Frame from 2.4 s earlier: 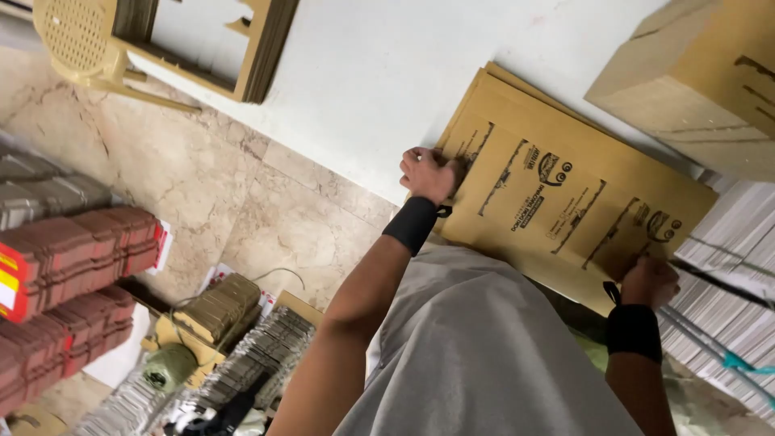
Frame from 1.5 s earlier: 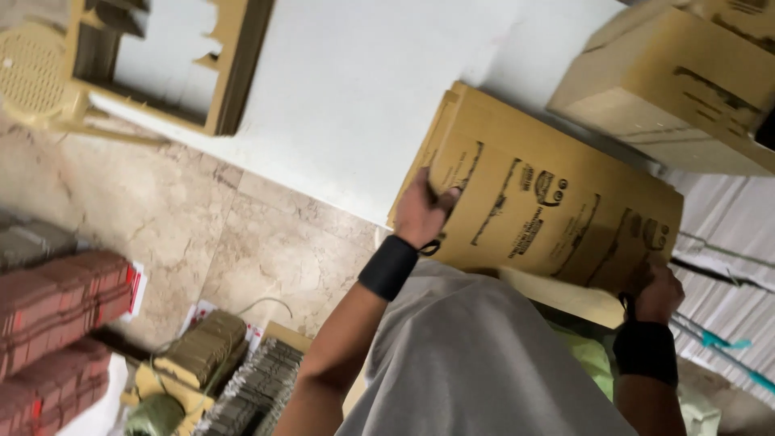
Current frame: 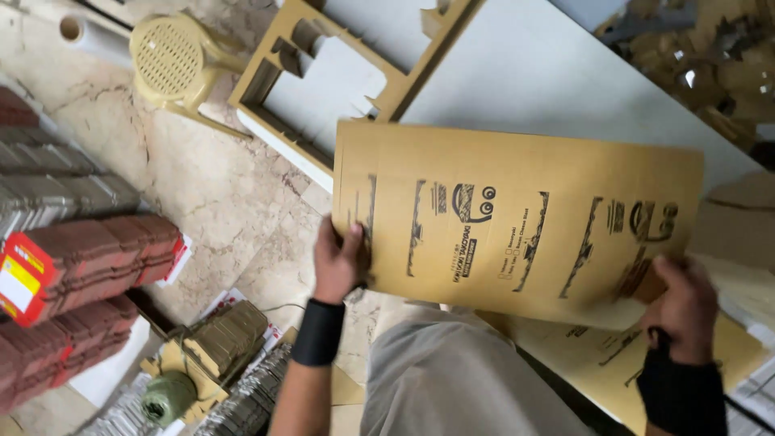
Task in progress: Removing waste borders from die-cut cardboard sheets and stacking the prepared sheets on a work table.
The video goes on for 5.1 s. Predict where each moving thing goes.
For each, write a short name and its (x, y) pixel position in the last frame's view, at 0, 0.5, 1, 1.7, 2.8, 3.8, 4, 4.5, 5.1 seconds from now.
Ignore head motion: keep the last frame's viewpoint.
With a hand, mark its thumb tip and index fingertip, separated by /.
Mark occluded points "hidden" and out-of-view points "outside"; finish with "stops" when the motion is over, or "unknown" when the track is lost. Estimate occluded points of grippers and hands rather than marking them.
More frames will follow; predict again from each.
batch of printed cardboard sheets: (515, 224) (511, 156) (492, 150) (498, 168) (491, 180) stops
die-cut cardboard box blank: hidden hidden hidden hidden (581, 292) (581, 292) (581, 292) (569, 281) (497, 224)
cardboard waste border: hidden hidden hidden hidden (658, 296) (626, 261) (642, 274) (643, 271) (660, 286)
left hand: (356, 224)/(353, 221) (534, 26)/(515, 24) (548, 74)/(568, 58) (554, 95)/(571, 84) (515, 285)/(515, 260) (526, 310)/(532, 318) (522, 299)/(514, 275) (503, 281)/(497, 274) (457, 260)/(455, 257)
right hand: (662, 260)/(664, 253) (454, 298)/(456, 293) (402, 240)/(412, 239) (418, 246)/(416, 249) (680, 403)/(716, 425) (556, 327)/(576, 321) (549, 346)/(570, 336) (547, 352)/(560, 331) (553, 353)/(572, 331)

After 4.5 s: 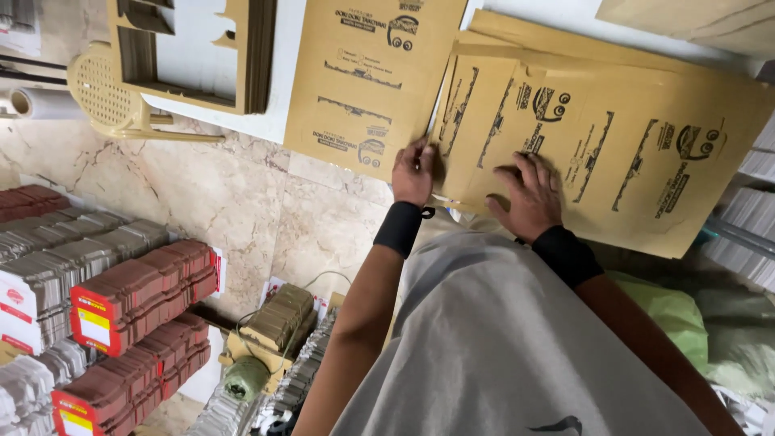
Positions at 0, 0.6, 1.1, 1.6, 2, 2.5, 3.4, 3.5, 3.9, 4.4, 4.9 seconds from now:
die-cut cardboard box blank: (509, 121) (397, 91) outside outside (751, 1) (751, 1) hidden hidden hidden hidden hidden
cardboard waste border: (581, 70) (598, 75) (605, 75) (626, 69) (625, 75) (601, 78) (565, 77) (574, 76) (555, 67) (547, 61) (538, 55)
die-cut cardboard box blank: (654, 157) (654, 157) (654, 157) (654, 157) (654, 157) (655, 160) (585, 172) (591, 177) (569, 169) (570, 158) (573, 151)
left hand: (428, 147)/(425, 144) (354, 139)/(350, 136) outside outside outside (445, 147)/(433, 141) (577, 176)/(606, 140) (572, 185)/(602, 155) (592, 186)/(620, 144) (591, 179)/(616, 137) (587, 179)/(617, 124)
right hand: (491, 198)/(498, 171) (502, 198)/(511, 166) (584, 206)/(609, 184) (641, 214)/(659, 200) (658, 218)/(676, 206) (659, 206)/(729, 204) (646, 211)/(672, 213) (666, 183)/(691, 179) (630, 138)/(660, 112) (626, 116)/(638, 113) (629, 109)/(636, 96)

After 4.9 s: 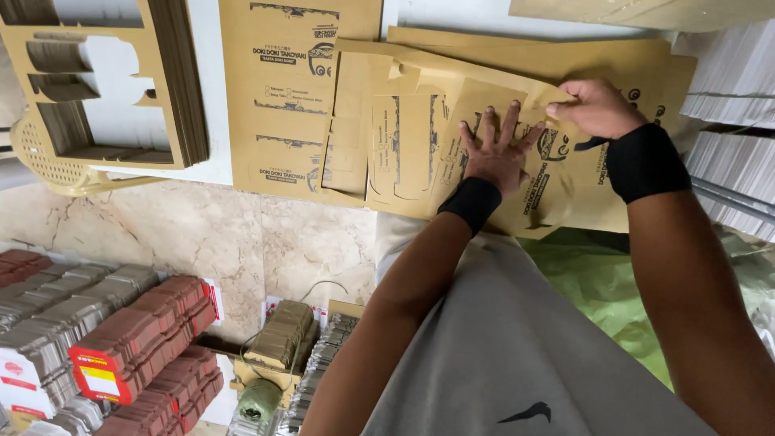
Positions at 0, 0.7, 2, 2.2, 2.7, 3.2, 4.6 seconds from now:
cardboard waste border: (454, 67) (450, 69) (451, 74) (463, 70) (461, 68) (469, 71) (432, 58)
die-cut cardboard box blank: (509, 151) (509, 152) (510, 149) (513, 149) (507, 153) (503, 154) (478, 166)
left hand: (526, 178)/(543, 121) (525, 174)/(538, 121) (500, 208)/(531, 156) (494, 203)/(531, 159) (521, 199)/(526, 144) (515, 194)/(525, 144) (268, 114)/(228, 50)
right hand: (548, 109)/(556, 91) (525, 87)/(542, 64) (501, 221)/(499, 230) (500, 220)/(497, 214) (494, 225)/(494, 231) (530, 228)/(521, 214) (521, 221)/(546, 210)

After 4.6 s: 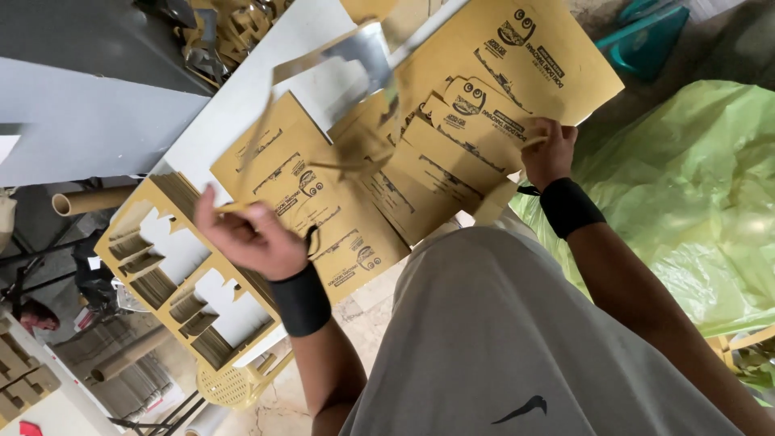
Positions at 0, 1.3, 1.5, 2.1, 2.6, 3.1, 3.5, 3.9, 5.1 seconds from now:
cardboard waste border: (327, 109) (338, 118) (352, 154) (541, 286) outside outside (769, 318) outside hidden
die-cut cardboard box blank: (466, 145) (460, 153) (459, 147) (459, 147) (459, 147) (459, 147) (459, 147) (459, 147) (490, 211)
left hand: (241, 204)/(200, 188) (339, 170)/(330, 157) (360, 224)/(345, 216) (526, 304)/(532, 255) (729, 376)/(771, 377) (714, 355)/(730, 344) (729, 365)/(745, 335) (663, 290)/(671, 277) (451, 272)/(456, 265)
right hand: (530, 149)/(537, 123) (441, 176)/(444, 141) (414, 221)/(420, 140) (502, 279)/(508, 254) outside (769, 312)/outside (708, 274)/(739, 271) (690, 300)/(741, 282) (592, 208)/(614, 172)

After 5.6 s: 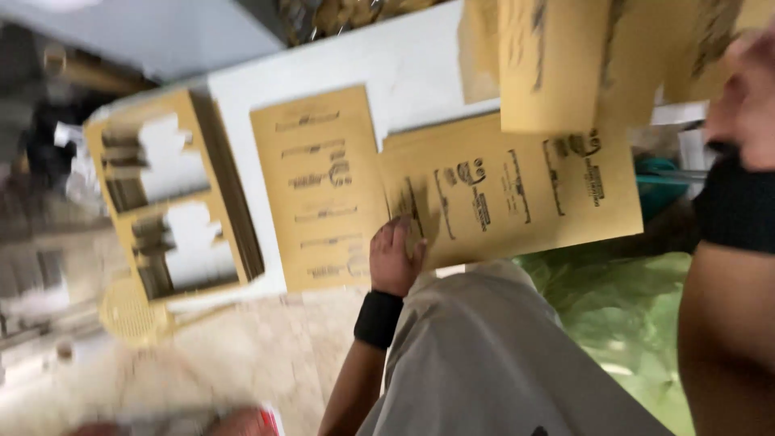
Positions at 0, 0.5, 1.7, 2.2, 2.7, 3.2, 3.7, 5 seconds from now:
die-cut cardboard box blank: (605, 61) (554, 24) (554, 24) (554, 24) (554, 24) hidden hidden hidden
batch of printed cardboard sheets: (509, 188) (509, 188) (527, 167) (530, 170) (506, 182) (343, 232) (250, 217) (316, 184)
left hand: (423, 243)/(410, 220) (453, 257)/(424, 215) (440, 237)/(422, 225) (423, 226)/(399, 225) (393, 238)/(389, 239) (276, 364)/(272, 369) (134, 223)/(111, 218) (288, 235)/(267, 215)
right hand: (711, 57)/(737, 22) (688, 65)/(701, 73) (622, 208)/(644, 183) (631, 200)/(649, 201) (598, 215)/(598, 202) (465, 199)/(468, 184) (356, 310)/(361, 317) (315, 285)/(320, 289)

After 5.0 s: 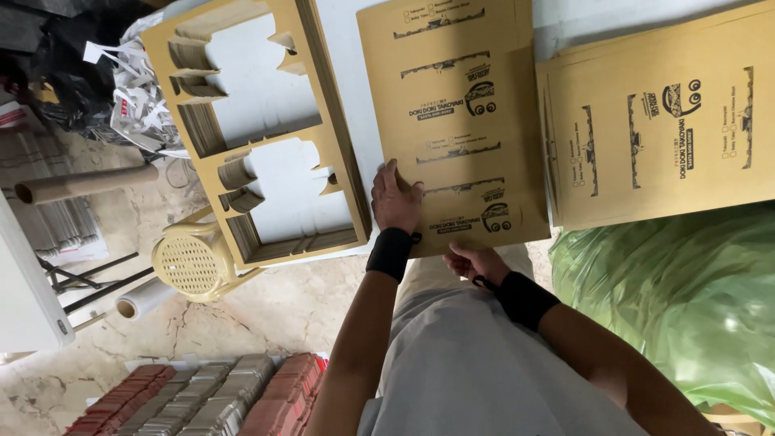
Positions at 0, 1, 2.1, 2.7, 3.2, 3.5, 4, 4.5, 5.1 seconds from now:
batch of printed cardboard sheets: (454, 121) (454, 119) (459, 113) (462, 112) (453, 113) (455, 112) (439, 115) (450, 120) (450, 120)
left hand: (420, 186)/(393, 161) (417, 189)/(389, 173) (430, 227)/(396, 196) (415, 253)/(411, 225) (411, 255)/(406, 227) (414, 257)/(409, 229) (443, 254)/(439, 230) (598, 175)/(562, 155) (600, 176)/(574, 159)
right hand: (446, 245)/(447, 250) (539, 223)/(547, 224) (538, 226)/(546, 227) (539, 225)/(548, 227) (534, 225)/(540, 222) (536, 225)/(542, 221) (603, 254)/(616, 245) outside outside

